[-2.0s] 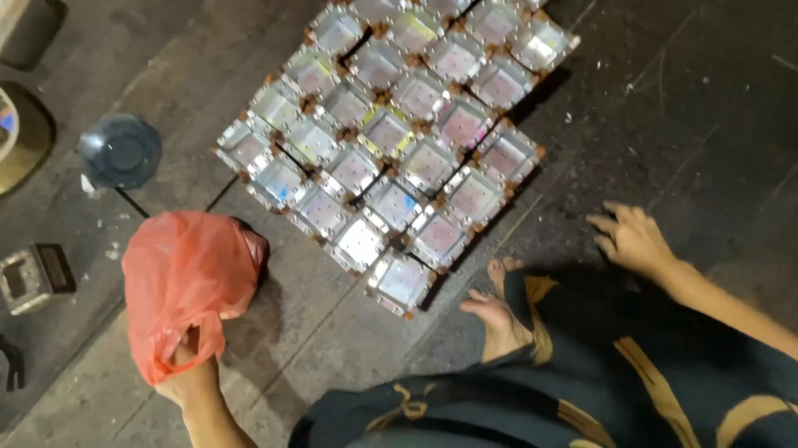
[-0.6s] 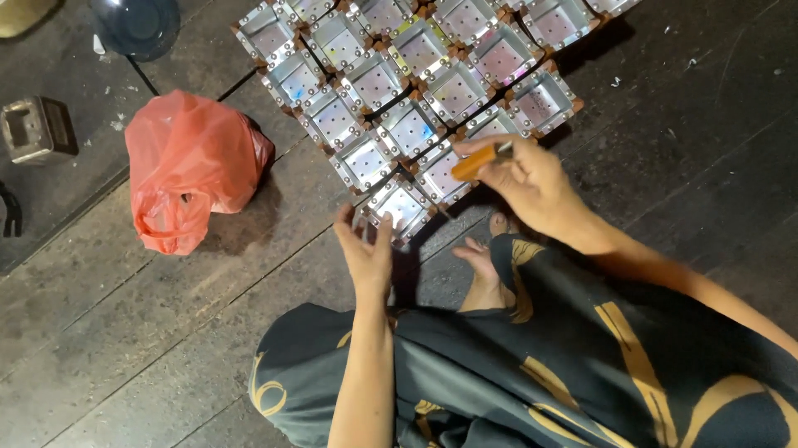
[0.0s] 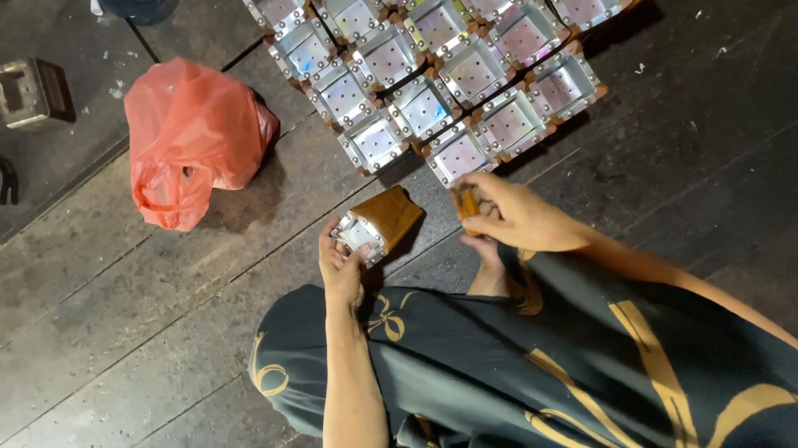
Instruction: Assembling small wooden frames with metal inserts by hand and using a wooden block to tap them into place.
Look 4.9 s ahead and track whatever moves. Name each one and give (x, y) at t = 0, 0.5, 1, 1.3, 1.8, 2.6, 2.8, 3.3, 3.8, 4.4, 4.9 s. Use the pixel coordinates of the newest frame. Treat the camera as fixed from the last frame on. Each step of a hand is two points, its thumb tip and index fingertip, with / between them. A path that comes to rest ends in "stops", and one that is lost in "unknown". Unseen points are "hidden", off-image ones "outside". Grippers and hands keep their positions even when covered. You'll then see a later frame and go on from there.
wooden frame with metal insert: (377, 225) (378, 214) (371, 204) (381, 226) (390, 234) (399, 248) (394, 244) (397, 242) (405, 239) (412, 236) (416, 235)
wooden handle with screw tip: (468, 208) (604, 128) (522, 215) (482, 259) (432, 259) (433, 246) (428, 253) (424, 255) (429, 256) (440, 255) (432, 258)
left hand: (369, 244)/(335, 217) (368, 253)/(343, 232) (352, 239)/(318, 221) (353, 253)/(343, 228) (368, 252)/(359, 224) (412, 285)/(369, 229) (399, 281)/(370, 226) (415, 275)/(367, 224) (419, 278)/(387, 220) (417, 283)/(393, 219) (417, 284)/(397, 219)
right hand: (467, 218)/(460, 175) (588, 169)/(584, 102) unknown

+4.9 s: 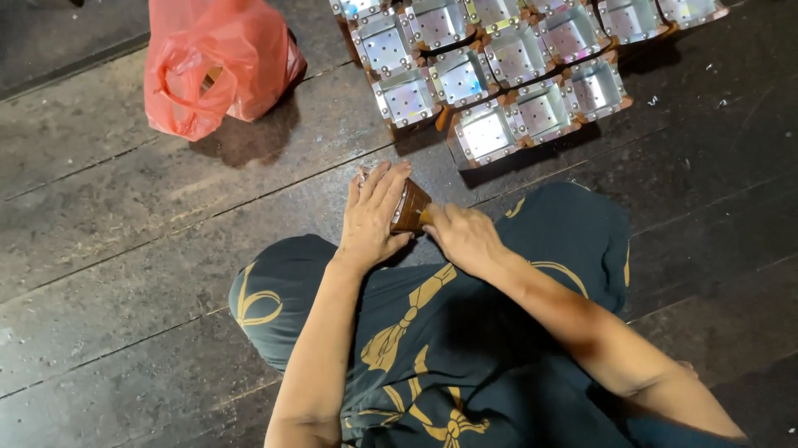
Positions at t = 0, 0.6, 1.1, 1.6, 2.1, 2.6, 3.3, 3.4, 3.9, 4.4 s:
right hand: (428, 223)/(432, 206) (431, 230)/(436, 202) (429, 225)/(437, 216) (431, 225)/(438, 222) (433, 232)/(455, 232) (428, 213)/(439, 230) (433, 210)/(443, 216) (434, 209)/(441, 227) (434, 209)/(445, 231) (431, 218)/(441, 207)

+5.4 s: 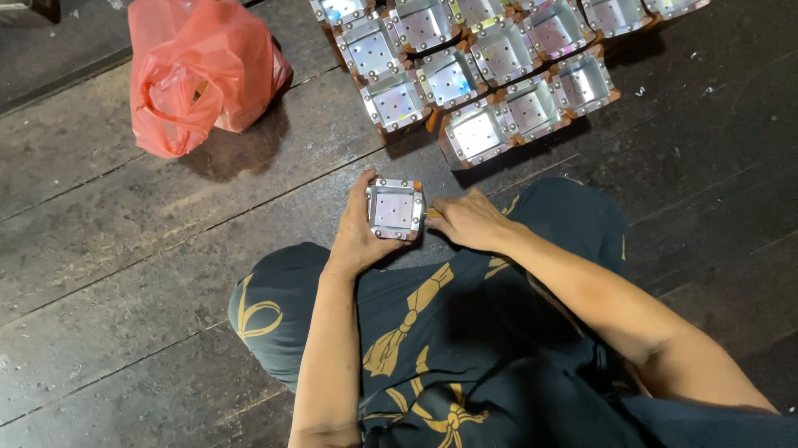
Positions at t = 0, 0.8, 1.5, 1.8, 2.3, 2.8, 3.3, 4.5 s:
wooden frame with metal insert: (395, 209) (373, 223) (378, 223) (376, 215) (401, 231) (395, 227) (383, 225) (386, 229)
wooden handle with screw tip: (433, 214) (420, 229) (443, 251) (428, 230) (428, 234) (428, 238) (428, 242) (438, 266)
left hand: (417, 243)/(371, 169) (367, 227)/(339, 176) (378, 240)/(357, 184) (381, 235)/(350, 176) (400, 269)/(376, 186) (398, 264)/(368, 182) (376, 251)/(353, 176) (374, 264)/(363, 182)
right hand: (430, 221)/(444, 220) (421, 235)/(429, 215) (463, 219)/(424, 249) (417, 242)/(430, 221) (426, 289)/(436, 279) (425, 266)/(440, 263) (419, 243)/(441, 255) (425, 253)/(434, 283)

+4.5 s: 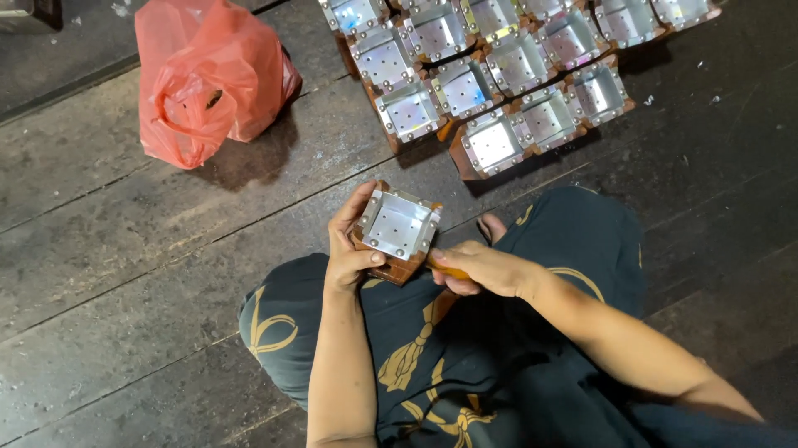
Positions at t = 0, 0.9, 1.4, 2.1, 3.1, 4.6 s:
wooden handle with screw tip: (449, 269) (436, 244) (433, 238) hidden (445, 265) (438, 254)
left hand: (385, 268)/(373, 184) (390, 246)/(361, 174) (387, 249)/(366, 173) (391, 268)/(380, 183) (384, 253)/(366, 173) (386, 248)/(372, 173)
right hand: (436, 255)/(444, 286) (428, 248)/(440, 230) (427, 249)/(439, 234) (429, 264)/(431, 276) (436, 249)/(431, 264) (435, 235)/(436, 256)

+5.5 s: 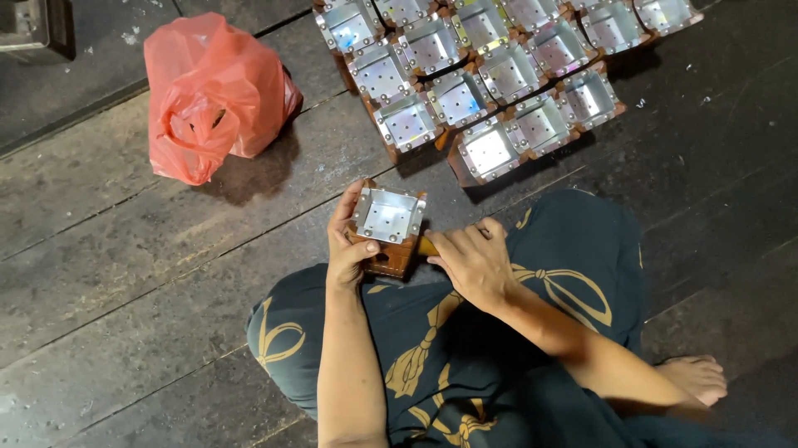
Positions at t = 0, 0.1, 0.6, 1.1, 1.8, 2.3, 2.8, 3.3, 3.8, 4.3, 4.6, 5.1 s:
wooden frame with metal insert: (388, 227) (388, 227) (385, 226) (391, 226) (384, 223) (382, 227) (384, 227) (385, 229) (412, 236) (467, 264) (445, 254) (450, 253)
wooden handle with screw tip: (428, 246) (428, 251) (427, 247) (427, 245) (420, 240) (422, 248) (418, 246) (439, 239) (449, 252) (474, 261) (491, 267) (535, 258)
left hand: (378, 249)/(360, 183) (378, 250)/(360, 184) (377, 249)/(359, 182) (380, 253)/(363, 184) (375, 247)/(356, 179) (374, 252)/(356, 184) (377, 247)/(357, 182) (362, 222)/(355, 175) (410, 265)/(388, 183) (468, 295)/(446, 204) (407, 240)/(424, 200) (402, 222)/(440, 222)
right hand: (422, 260)/(428, 237) (424, 260)/(428, 241) (420, 257)/(425, 231) (427, 247)/(422, 238) (425, 242)/(421, 233) (427, 241)/(421, 252) (428, 244)/(437, 255) (444, 236)/(447, 217) (440, 263)/(460, 259) (464, 279)/(491, 287) (510, 268)/(489, 254) (533, 243)/(510, 249)

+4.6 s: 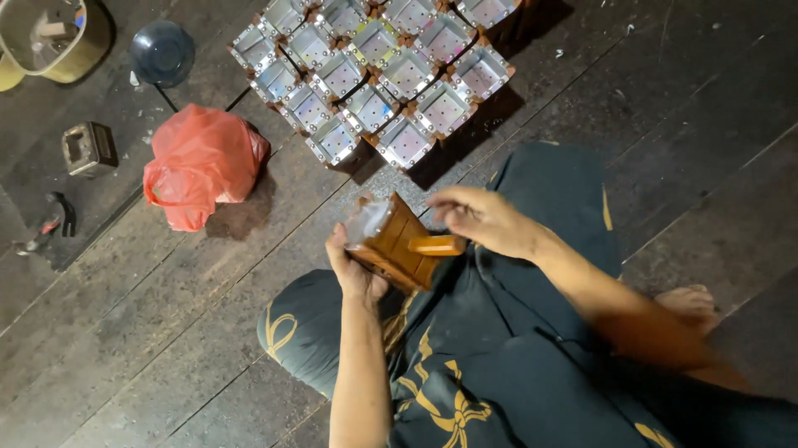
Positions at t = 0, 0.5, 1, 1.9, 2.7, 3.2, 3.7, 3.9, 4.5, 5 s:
wooden frame with metal insert: (391, 241) (415, 241) (397, 220) (411, 242) (410, 288) (419, 323) (417, 254) (416, 221) (414, 265) (419, 285)
wooden handle with screw tip: (436, 245) (438, 228) (432, 216) (435, 306) (435, 354) (436, 340) (437, 328) (443, 299) (449, 331) hidden
left hand: (346, 235)/(368, 199) (362, 221)/(404, 216) (336, 237)/(350, 218) (352, 213)/(351, 194) (440, 337)/(451, 347) (466, 343)/(477, 338) (453, 309)/(463, 303) (440, 306)/(472, 274) (457, 314)/(466, 300) (481, 338)/(490, 338)
right hand: (434, 242)/(430, 234) (429, 215)/(417, 224) (448, 141)/(434, 155) (444, 279)/(410, 214) (465, 306)/(372, 249) (448, 352)/(372, 285) (432, 274)/(378, 229) (465, 205)/(364, 201) (464, 248)/(359, 237) (434, 279)/(350, 240)

